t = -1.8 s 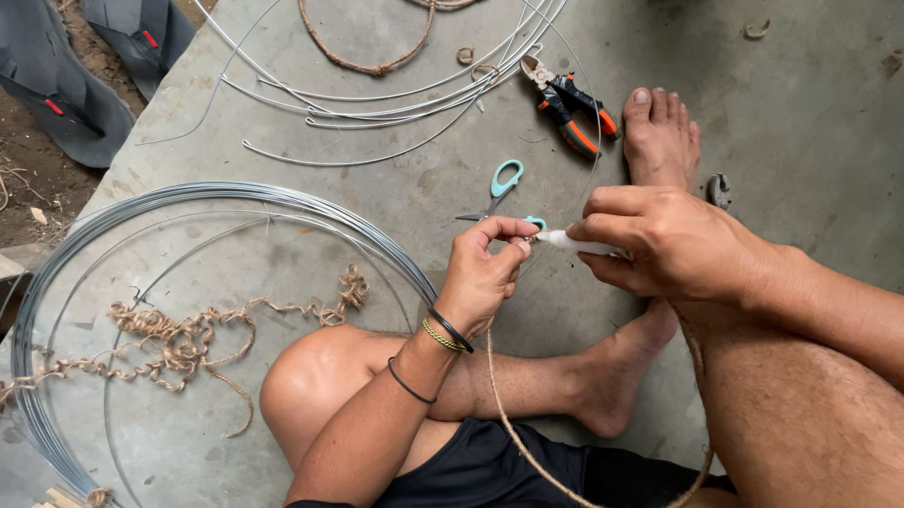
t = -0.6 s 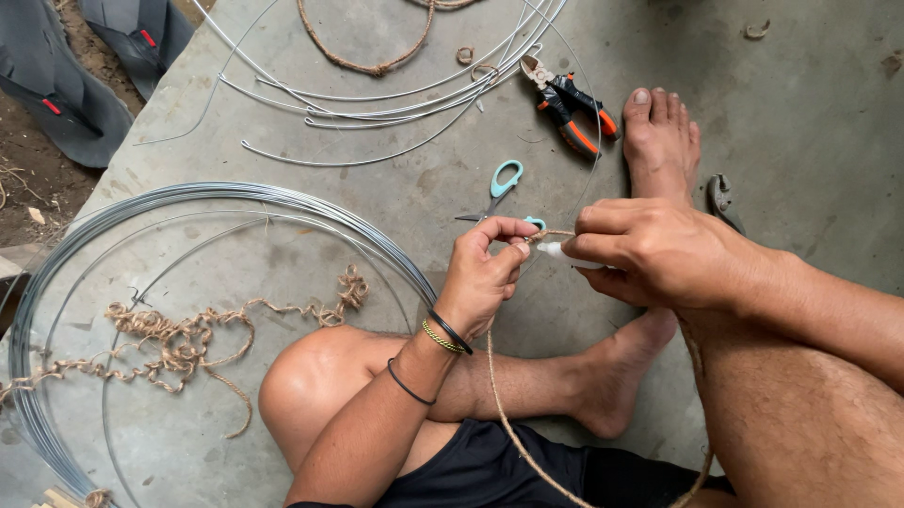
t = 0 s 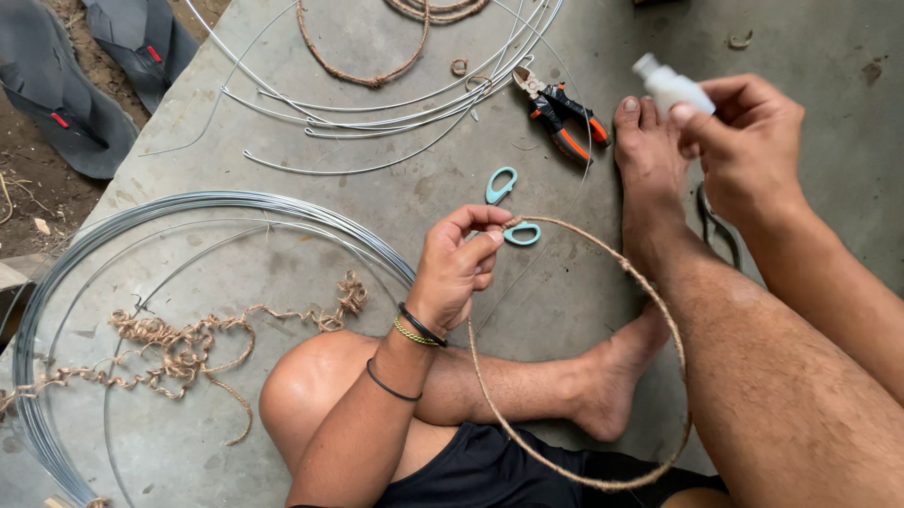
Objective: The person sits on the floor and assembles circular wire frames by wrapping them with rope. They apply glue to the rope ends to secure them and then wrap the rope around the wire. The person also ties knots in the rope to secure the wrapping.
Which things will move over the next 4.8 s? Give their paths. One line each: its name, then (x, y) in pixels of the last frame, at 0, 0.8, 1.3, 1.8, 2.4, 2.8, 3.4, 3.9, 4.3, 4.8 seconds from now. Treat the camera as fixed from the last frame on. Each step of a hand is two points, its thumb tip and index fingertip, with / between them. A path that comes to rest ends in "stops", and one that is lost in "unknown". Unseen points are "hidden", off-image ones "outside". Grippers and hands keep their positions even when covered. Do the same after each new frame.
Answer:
large rope-wrapped wire hoop: (579, 353) (526, 223) (572, 187) (602, 260) (604, 270) (609, 269) (557, 197) (381, 151) (391, 141) (425, 141)
small white glue bottle: (677, 93) (717, 108) stops
left hand: (498, 236)/(507, 220) (388, 191)/(386, 173) (420, 221)/(412, 201) (464, 242)/(483, 227) (474, 259)/(503, 245) (487, 276)/(521, 237) (498, 275)/(519, 225) (469, 227)/(446, 177) (478, 229)/(457, 179) (478, 227)/(464, 169)
right hand: (679, 104)/(687, 94) (701, 120)/(680, 122) (717, 111)/(677, 132) (711, 145)/(670, 171) (695, 147)/(657, 163) (685, 129)/(662, 137) (628, 92)/(641, 57) (578, 204)/(580, 174) (606, 234)/(592, 200) (582, 225)/(569, 197)

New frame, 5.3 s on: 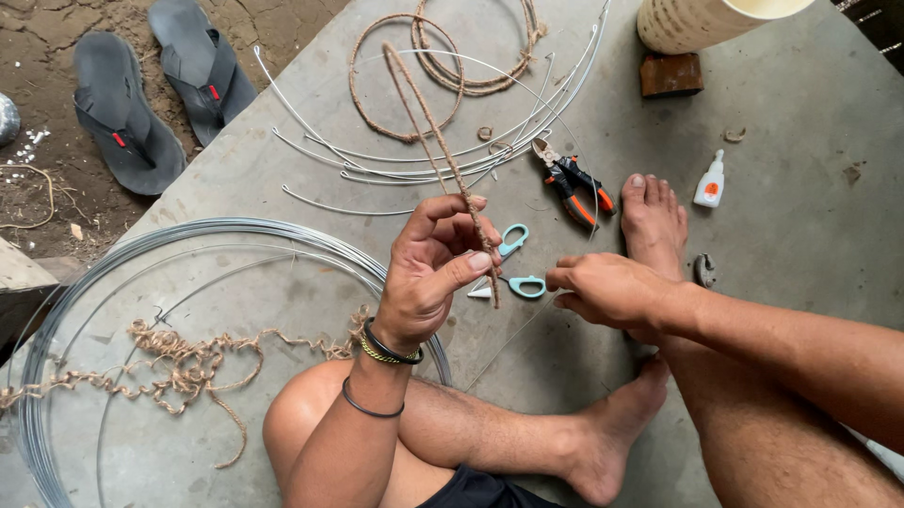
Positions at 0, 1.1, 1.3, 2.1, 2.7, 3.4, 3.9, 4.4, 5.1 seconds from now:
large rope-wrapped wire hoop: (442, 172) (439, 162) (446, 168) (470, 147) (557, 129) (550, 252) (565, 249) (561, 236) (571, 239)
small white glue bottle: (710, 183) (710, 183) (710, 183) (710, 183) (710, 183) (710, 183) (710, 183) (710, 183) (756, 177)
left hand: (486, 261)/(479, 204) (492, 258)/(488, 210) (496, 262)/(492, 211) (506, 263)/(502, 213) (516, 261)/(496, 210) (491, 256)/(464, 202) (519, 252)/(510, 203) (507, 242)/(497, 197) (519, 246)/(502, 198)
right hand: (560, 305)/(558, 288) (532, 287)/(535, 279) (538, 287)/(539, 279) (516, 292)/(516, 277) (509, 285)/(516, 275) (580, 206)/(548, 178) (613, 197)/(606, 175) (711, 187)/(718, 171) (718, 185)/(751, 180)

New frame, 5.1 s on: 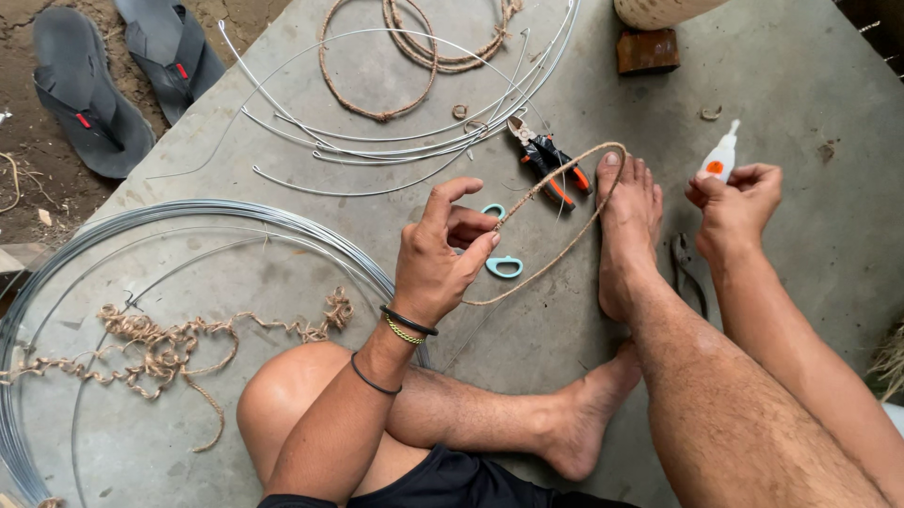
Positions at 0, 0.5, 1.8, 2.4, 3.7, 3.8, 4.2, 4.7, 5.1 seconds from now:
small white glue bottle: (719, 158) (587, 212) (525, 225) (537, 223) (546, 227) (546, 228) (548, 229) (550, 230) (564, 231)
right hand: (700, 172)/(732, 167) (608, 233)/(608, 197) (566, 252)/(561, 224) (566, 251)/(565, 223) (566, 255)/(566, 224) (567, 253)/(566, 226) (568, 259)/(563, 230) (568, 259)/(565, 231) (579, 255)/(579, 225)

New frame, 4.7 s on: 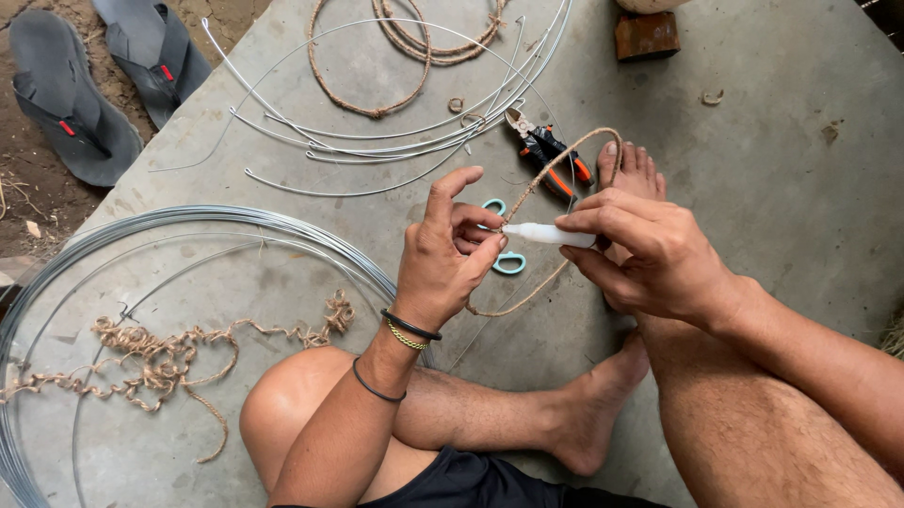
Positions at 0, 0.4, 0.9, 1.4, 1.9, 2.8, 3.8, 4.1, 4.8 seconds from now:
large rope-wrapped wire hoop: (547, 222) (545, 221) (546, 221) (545, 221) (546, 218) (544, 268) (534, 243) (530, 243) (543, 263)
small white glue bottle: (554, 234) (567, 232) (700, 146) (725, 167) (737, 168) stops
left hand: (502, 235)/(476, 172) (499, 235)/(472, 168) (495, 235)/(460, 157) (488, 233)/(452, 155) (479, 234)/(446, 157) (449, 210)/(467, 222) (420, 206)/(433, 221) (408, 198)/(420, 215) (432, 212)/(442, 227)
right hand: (570, 254)/(566, 226) (581, 249)/(581, 219) (695, 164)/(709, 156) (713, 185)/(743, 185) (617, 170)/(618, 157) (606, 153)/(574, 150) (635, 168)/(615, 185) (639, 167)/(626, 188) (611, 157)/(609, 159)

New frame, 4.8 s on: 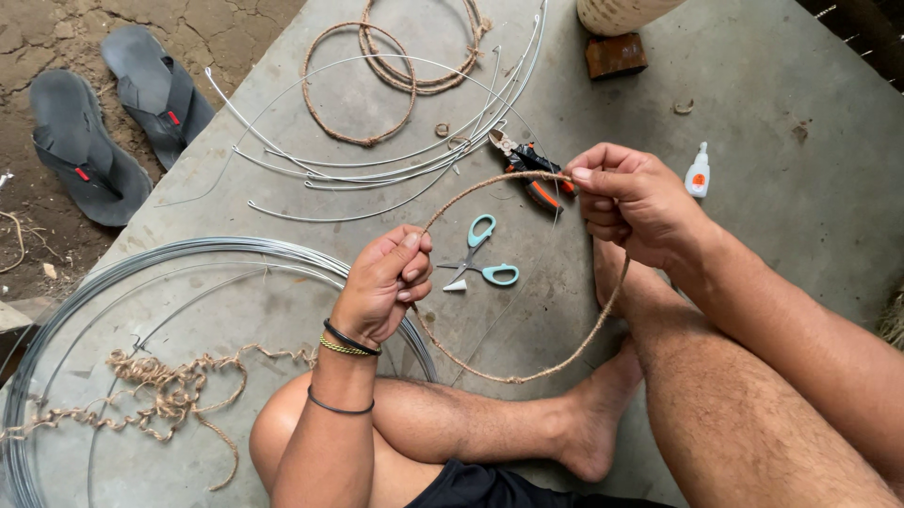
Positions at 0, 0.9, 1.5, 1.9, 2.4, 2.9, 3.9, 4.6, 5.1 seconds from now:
large rope-wrapped wire hoop: (523, 277) (501, 266) (501, 263) (506, 287) (508, 288) (506, 298) (504, 302) (506, 283) (541, 159)
left hand: (413, 235)/(423, 249) (399, 209)/(413, 222) (396, 210)/(413, 223) (416, 214)/(433, 227) (405, 212)/(417, 225) (418, 220)/(433, 233) unknown
right hand: (578, 171)/(576, 173) (584, 175)/(557, 190) (588, 174)/(556, 195) (573, 196)/(549, 214) (563, 203)/(548, 218) (558, 206)/(540, 221) (545, 223)/(543, 217) (559, 197)/(545, 213) (675, 112)/(653, 124)

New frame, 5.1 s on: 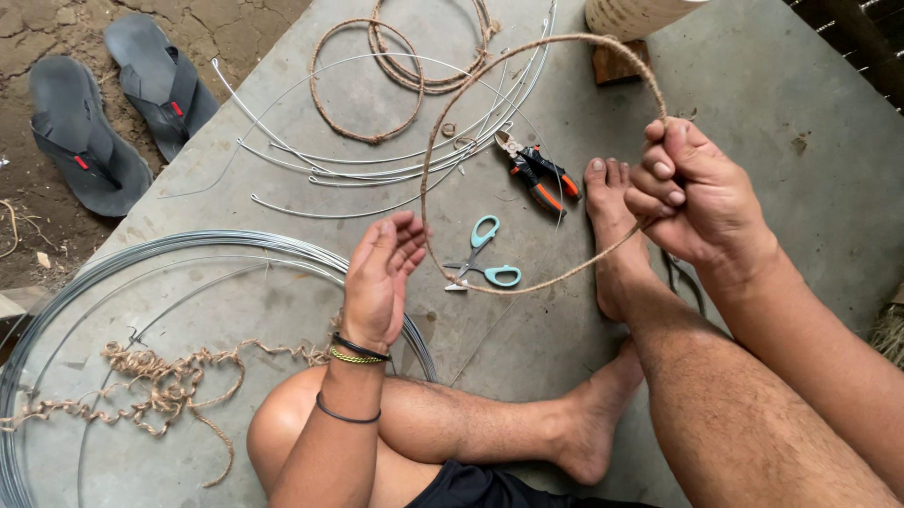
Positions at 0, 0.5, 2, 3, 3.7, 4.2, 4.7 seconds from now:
large rope-wrapped wire hoop: (545, 164) (522, 133) (510, 148) (512, 165) (538, 283) (537, 282) (536, 311)
left hand: (384, 223)/(409, 215) (428, 235)/(434, 226) (442, 238)/(451, 227) (415, 225)/(431, 216) (441, 239)/(458, 246) (452, 247)/(468, 263) (456, 255)/(471, 271)
right hand: (679, 122)/(658, 133) (701, 108)/(643, 113) (649, 133)/(591, 149) (641, 143)/(607, 157) (553, 189)/(551, 210) (570, 173)/(576, 189) (553, 224)/(509, 210)

